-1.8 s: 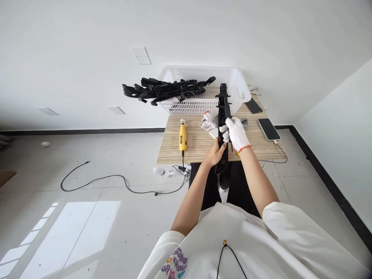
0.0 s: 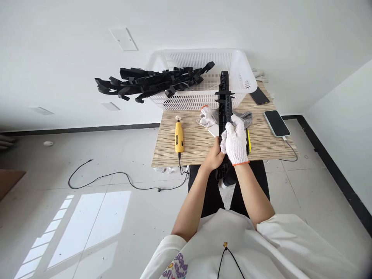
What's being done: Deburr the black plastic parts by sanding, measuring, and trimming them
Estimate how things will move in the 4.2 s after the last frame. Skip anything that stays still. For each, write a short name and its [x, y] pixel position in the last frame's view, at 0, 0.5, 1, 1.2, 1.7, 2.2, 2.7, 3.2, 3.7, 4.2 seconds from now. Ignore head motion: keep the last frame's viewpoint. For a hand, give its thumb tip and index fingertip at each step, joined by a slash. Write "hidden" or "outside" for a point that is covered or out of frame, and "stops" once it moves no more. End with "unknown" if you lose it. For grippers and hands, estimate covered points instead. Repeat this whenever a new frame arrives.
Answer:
black caliper: hidden [227, 111] [241, 115] [231, 142] [228, 140] [229, 141] [229, 142] [229, 142] [231, 143] [232, 143]
left hand: [227, 148]/[225, 142] [227, 146]/[224, 141] [229, 142]/[223, 141] [228, 140]/[223, 141] [228, 143]/[224, 140] [229, 143]/[225, 140] [230, 144]/[225, 140] [231, 150]/[230, 140] [228, 145]/[228, 140] [230, 143]/[225, 142]

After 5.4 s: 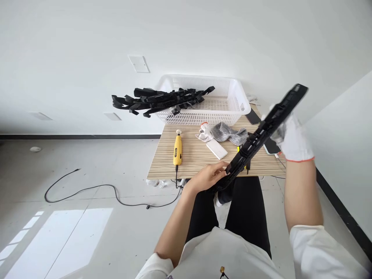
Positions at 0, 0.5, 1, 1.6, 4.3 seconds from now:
long black plastic part: [262, 135] [274, 142] [243, 102] [237, 105] [233, 87]
left hand: [227, 172]/[231, 170] [212, 154]/[223, 145] unknown

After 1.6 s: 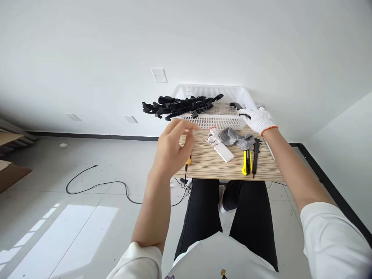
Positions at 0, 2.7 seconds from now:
long black plastic part: [244, 111] [241, 95]
left hand: [189, 132]/[200, 129] [176, 123]/[175, 116]
right hand: [242, 116]/[240, 112] [236, 88]/[234, 90]

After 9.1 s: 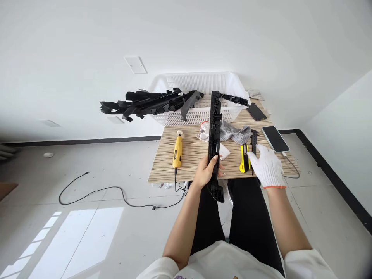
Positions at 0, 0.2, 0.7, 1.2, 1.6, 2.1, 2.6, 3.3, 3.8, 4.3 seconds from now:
black caliper: [254, 144] [254, 144] [251, 141] [250, 136] [249, 133] [249, 133] [252, 136] [253, 134] [254, 127] [257, 114]
right hand: [250, 151]/[257, 147] [249, 148]/[257, 144] [253, 147]/[254, 145] [254, 149]/[251, 144] [250, 149]/[250, 144] [252, 150]/[249, 144] [259, 148]/[263, 145] [259, 150]/[261, 151] unknown

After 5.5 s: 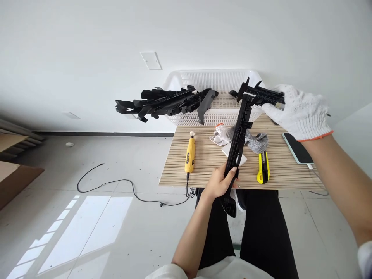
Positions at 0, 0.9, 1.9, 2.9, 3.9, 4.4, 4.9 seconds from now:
long black plastic part: [236, 152] [244, 174] [247, 175] [253, 179] [239, 178] [238, 183] [238, 184]
black caliper: [266, 96] [284, 111] [278, 124] [284, 124] [264, 136] [263, 139] [267, 136]
left hand: [236, 167]/[236, 170] [244, 189]/[246, 192] [247, 191]/[249, 193] [255, 204]/[254, 203] [248, 213]/[244, 210] [247, 211]/[243, 207] [246, 209]/[242, 205]
right hand: [265, 105]/[279, 92] [283, 121]/[296, 103] [283, 130]/[282, 109] [294, 132]/[301, 130] [272, 146]/[277, 124] [269, 148]/[273, 126] [280, 144]/[282, 133]

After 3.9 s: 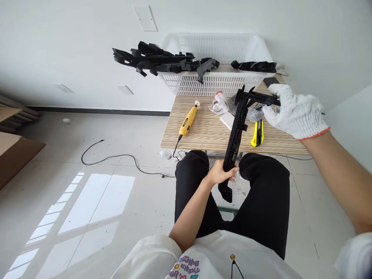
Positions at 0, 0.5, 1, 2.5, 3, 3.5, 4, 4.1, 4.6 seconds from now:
black caliper: [262, 98] [260, 101] [264, 98] [261, 113] [261, 116] [259, 116] [260, 114] [264, 112] [241, 123]
right hand: [267, 107]/[275, 85] [265, 108]/[271, 88] [275, 103]/[279, 95] [267, 116]/[274, 97] [267, 120]/[272, 101] [268, 120]/[271, 101] [263, 118]/[272, 99] [264, 117]/[273, 99] [245, 125]/[251, 119]

